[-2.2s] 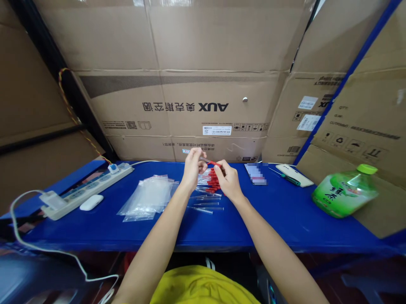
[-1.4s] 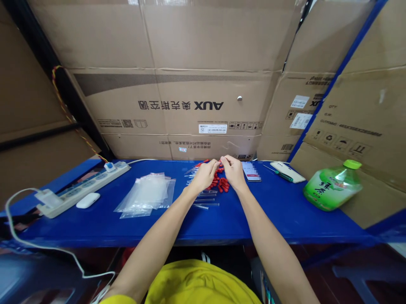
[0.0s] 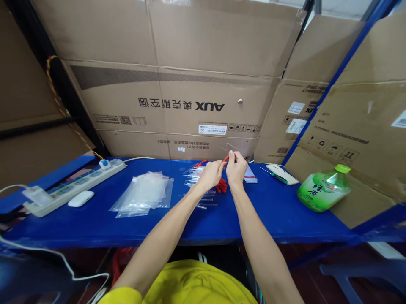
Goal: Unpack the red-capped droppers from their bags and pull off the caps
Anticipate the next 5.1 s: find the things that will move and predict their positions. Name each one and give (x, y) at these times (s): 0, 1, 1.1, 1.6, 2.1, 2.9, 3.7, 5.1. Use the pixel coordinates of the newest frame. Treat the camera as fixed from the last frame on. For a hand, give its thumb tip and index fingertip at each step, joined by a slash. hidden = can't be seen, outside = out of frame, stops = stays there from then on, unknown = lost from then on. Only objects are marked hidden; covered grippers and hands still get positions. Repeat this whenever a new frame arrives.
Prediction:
red dropper cap: (226, 160) (209, 154) (209, 155) (208, 158) (206, 155) (186, 136) (193, 154) hidden
clear glass dropper tube: hidden (216, 156) (216, 158) (214, 163) (211, 162) (209, 170) (201, 192) hidden
left hand: (225, 163)/(224, 171) (214, 157)/(212, 159) (215, 158)/(213, 160) (210, 157)/(207, 165) (206, 151)/(206, 159) (183, 133)/(186, 138) (197, 155)/(195, 153) (208, 178)/(207, 176)
right hand: (231, 151)/(228, 160) (218, 159)/(214, 158) (216, 161)/(212, 162) (213, 164)/(212, 167) (210, 163)/(210, 165) (213, 169)/(212, 171) (201, 194)/(201, 192) (219, 176)/(220, 177)

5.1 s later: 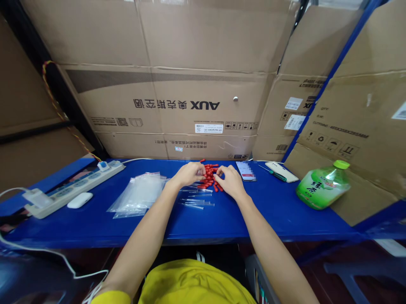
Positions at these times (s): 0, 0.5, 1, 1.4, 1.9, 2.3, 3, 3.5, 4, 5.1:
red dropper cap: hidden (210, 163) (207, 162) (205, 158) (191, 146) (193, 155) hidden hidden hidden hidden
clear glass dropper tube: hidden hidden hidden (210, 167) (200, 179) (198, 194) hidden hidden hidden hidden
left hand: (205, 177)/(204, 175) (212, 166)/(213, 164) (208, 157)/(205, 160) (198, 147)/(195, 152) (194, 148)/(193, 146) (197, 159)/(199, 153) (212, 173)/(211, 174) (211, 177)/(208, 178) (200, 182)/(201, 181) (202, 162)/(199, 168)
right hand: (215, 176)/(216, 176) (211, 170)/(208, 175) (211, 168)/(209, 172) (211, 168)/(209, 172) (202, 183)/(199, 180) (200, 192)/(199, 193) (208, 182)/(210, 177) (219, 179)/(218, 177) (221, 176)/(221, 179) (203, 168)/(203, 170)

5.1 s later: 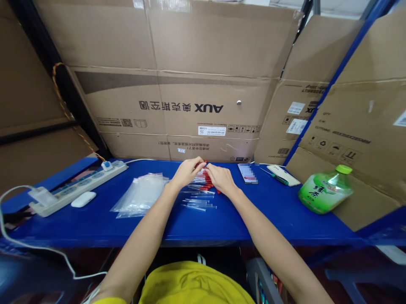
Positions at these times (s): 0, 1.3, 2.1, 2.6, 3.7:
red dropper cap: (205, 165) (194, 158) hidden hidden hidden
left hand: (206, 164)/(203, 169) (198, 159)/(198, 159) (214, 173)/(209, 173) (207, 183)/(206, 183) (208, 183)/(214, 178)
right hand: (206, 170)/(206, 171) (201, 186)/(200, 186) (212, 178)/(213, 176) (228, 178)/(227, 177) (221, 170)/(219, 173)

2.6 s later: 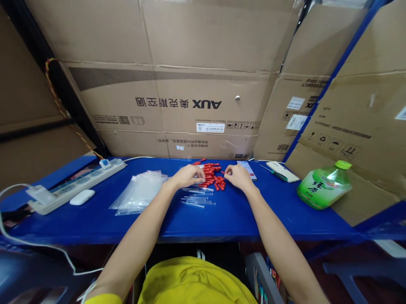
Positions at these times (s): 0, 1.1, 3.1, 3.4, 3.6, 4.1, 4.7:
red-capped glass dropper: hidden (211, 169) (206, 162) (178, 142) (198, 149) (198, 156) (208, 160)
left hand: (206, 180)/(205, 180) (206, 180)/(212, 175) (197, 150)/(198, 156) (174, 139)/(178, 142) (194, 149)/(195, 152) (196, 154)/(199, 152) (206, 164)/(205, 162)
right hand: (227, 174)/(225, 174) (219, 167)/(218, 170) (211, 168)/(209, 171) (222, 165)/(220, 167) (220, 163)/(217, 161) (203, 158)/(202, 161) (226, 145)/(217, 149)

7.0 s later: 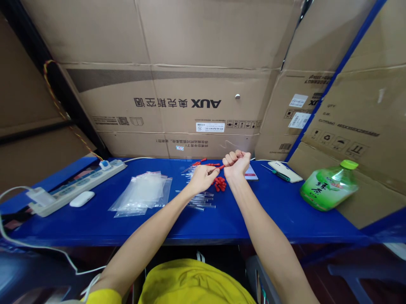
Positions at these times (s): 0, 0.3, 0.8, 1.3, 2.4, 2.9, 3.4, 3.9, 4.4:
red-capped glass dropper: (221, 167) (220, 167) (216, 168) (219, 169) (222, 167) (221, 167) (200, 158) hidden hidden
left hand: (219, 170)/(209, 178) (219, 170)/(210, 179) (219, 172)/(216, 177) (220, 171)/(212, 182) (220, 171)/(211, 181) (220, 170)/(211, 180) (197, 150)/(197, 156) (209, 164)/(203, 169) (206, 169)/(205, 172)
right hand: (240, 151)/(241, 159) (238, 148)/(237, 158) (231, 148)/(233, 159) (234, 148)/(236, 158) (239, 149)/(241, 158) (238, 149)/(240, 158) (211, 156)/(207, 160) (204, 173)/(199, 165) (208, 168)/(207, 167)

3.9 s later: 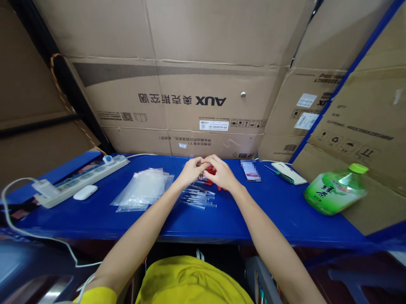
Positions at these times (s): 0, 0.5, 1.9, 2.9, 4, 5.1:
left hand: (212, 163)/(205, 168) (208, 167)/(207, 171) (204, 166)/(200, 174) (206, 167)/(200, 175) (206, 166)/(205, 168) (205, 167)/(205, 171)
right hand: (206, 171)/(202, 163) (211, 167)/(209, 166) (210, 167)/(211, 168) (213, 166)/(210, 166) (210, 169)/(209, 168) (209, 168)/(208, 168)

